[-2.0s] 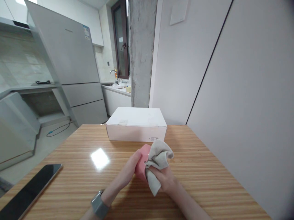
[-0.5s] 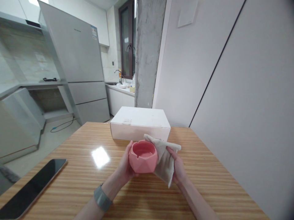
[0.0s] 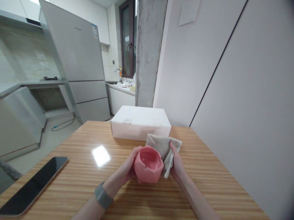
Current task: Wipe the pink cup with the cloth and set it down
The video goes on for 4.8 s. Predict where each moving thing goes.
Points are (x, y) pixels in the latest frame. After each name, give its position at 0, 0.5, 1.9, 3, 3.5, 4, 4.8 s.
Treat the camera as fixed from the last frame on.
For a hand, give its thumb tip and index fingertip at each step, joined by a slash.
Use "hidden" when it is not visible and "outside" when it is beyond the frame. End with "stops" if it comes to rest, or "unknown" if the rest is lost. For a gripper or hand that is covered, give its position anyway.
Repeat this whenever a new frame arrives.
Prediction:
pink faceted cup: (148, 164) (148, 164) (154, 159) (153, 166) (152, 157) (152, 165) (154, 164)
light grey cloth: (164, 151) (161, 157) (166, 151) hidden (165, 153) (163, 152) (165, 152)
left hand: (141, 147)/(152, 155) (141, 145)/(149, 151) (142, 146)/(154, 151) (145, 151)/(154, 156) (147, 151)/(153, 151) (144, 150)/(154, 157) (141, 148)/(154, 158)
right hand: (169, 142)/(158, 142) (157, 149)/(151, 147) (166, 148)/(161, 147) unknown

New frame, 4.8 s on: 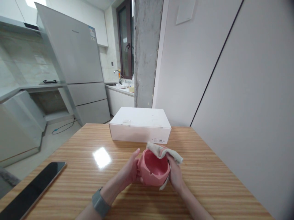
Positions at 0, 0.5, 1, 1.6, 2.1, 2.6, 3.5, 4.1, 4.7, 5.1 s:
pink faceted cup: (154, 167) (151, 160) (150, 168) (155, 160) (146, 157) (151, 158) (143, 150) (148, 155) (141, 149) (153, 151)
light grey cloth: (165, 155) (164, 156) (160, 154) (169, 154) (164, 159) (165, 157) (159, 157) (165, 155) (163, 172) (216, 214)
left hand: (141, 151)/(154, 161) (146, 155)/(152, 153) (141, 150)/(150, 156) (147, 156)/(146, 147) (148, 162)/(140, 144) (144, 155)/(153, 151) (147, 161)/(133, 138) (142, 153)/(143, 146) (143, 154)/(133, 139) (154, 155)/(145, 143)
right hand: (165, 152)/(161, 151) (163, 155)/(157, 153) (160, 153)/(156, 154) (167, 152)/(164, 151) (163, 151)/(157, 146) (163, 157)/(161, 145) (160, 150)/(152, 149) (164, 151)/(160, 146) (170, 158)/(161, 161) (212, 188)/(205, 179)

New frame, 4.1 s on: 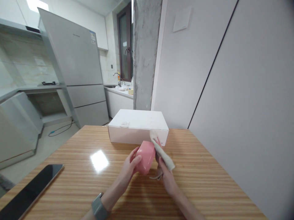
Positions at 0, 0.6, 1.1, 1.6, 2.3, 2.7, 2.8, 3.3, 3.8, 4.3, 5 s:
pink faceted cup: (146, 157) (139, 150) (151, 153) (184, 158) stops
light grey cloth: (162, 156) (160, 172) (207, 211) (210, 205) (215, 210) stops
left hand: (140, 155)/(141, 148) (141, 156)/(131, 141) (152, 157)/(143, 145) (193, 169)/(178, 146) (183, 176)/(177, 158) (138, 197)/(139, 206) (135, 203)/(137, 211) (135, 207)/(136, 215) stops
right hand: (161, 153)/(158, 148) (168, 160)/(158, 163) (208, 190)/(202, 181) (210, 182)/(205, 165) (199, 179)/(195, 172) (146, 200)/(145, 212) (145, 203)/(144, 216) (146, 208)/(145, 219) stops

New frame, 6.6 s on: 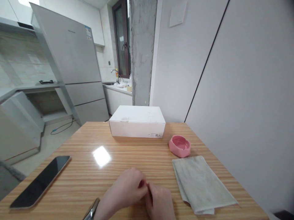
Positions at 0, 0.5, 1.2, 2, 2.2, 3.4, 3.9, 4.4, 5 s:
pink faceted cup: (180, 146) (181, 147) (111, 140) (108, 142) (106, 142) stops
light grey cloth: (201, 183) (201, 183) (201, 183) (201, 181) (201, 181) (88, 187) (83, 188) stops
left hand: (143, 185)/(144, 193) (188, 156)/(176, 134) (116, 143)/(105, 132) (114, 141)/(107, 132) (143, 163)/(146, 160) (94, 183)/(92, 173) (140, 187)/(142, 194) (141, 190)/(143, 197) (141, 190)/(143, 198)
right hand: (148, 186)/(146, 195) (147, 192)/(145, 195) (147, 187)/(145, 195) (187, 191)/(188, 185) (189, 181)/(187, 179) (164, 194)/(162, 196) (151, 185)/(151, 194) (150, 186)/(150, 195) unknown

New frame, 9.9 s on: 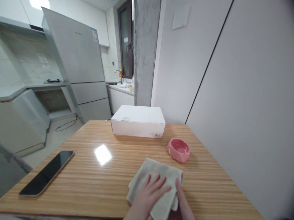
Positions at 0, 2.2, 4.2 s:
pink faceted cup: (179, 150) hidden (139, 151)
light grey cloth: (156, 185) (144, 159) (151, 156)
left hand: (170, 215)/(175, 195) (139, 141)/(143, 146) (138, 138)/(145, 143)
right hand: (174, 178)/(155, 178) (139, 171)/(133, 157) (144, 163)/(140, 158)

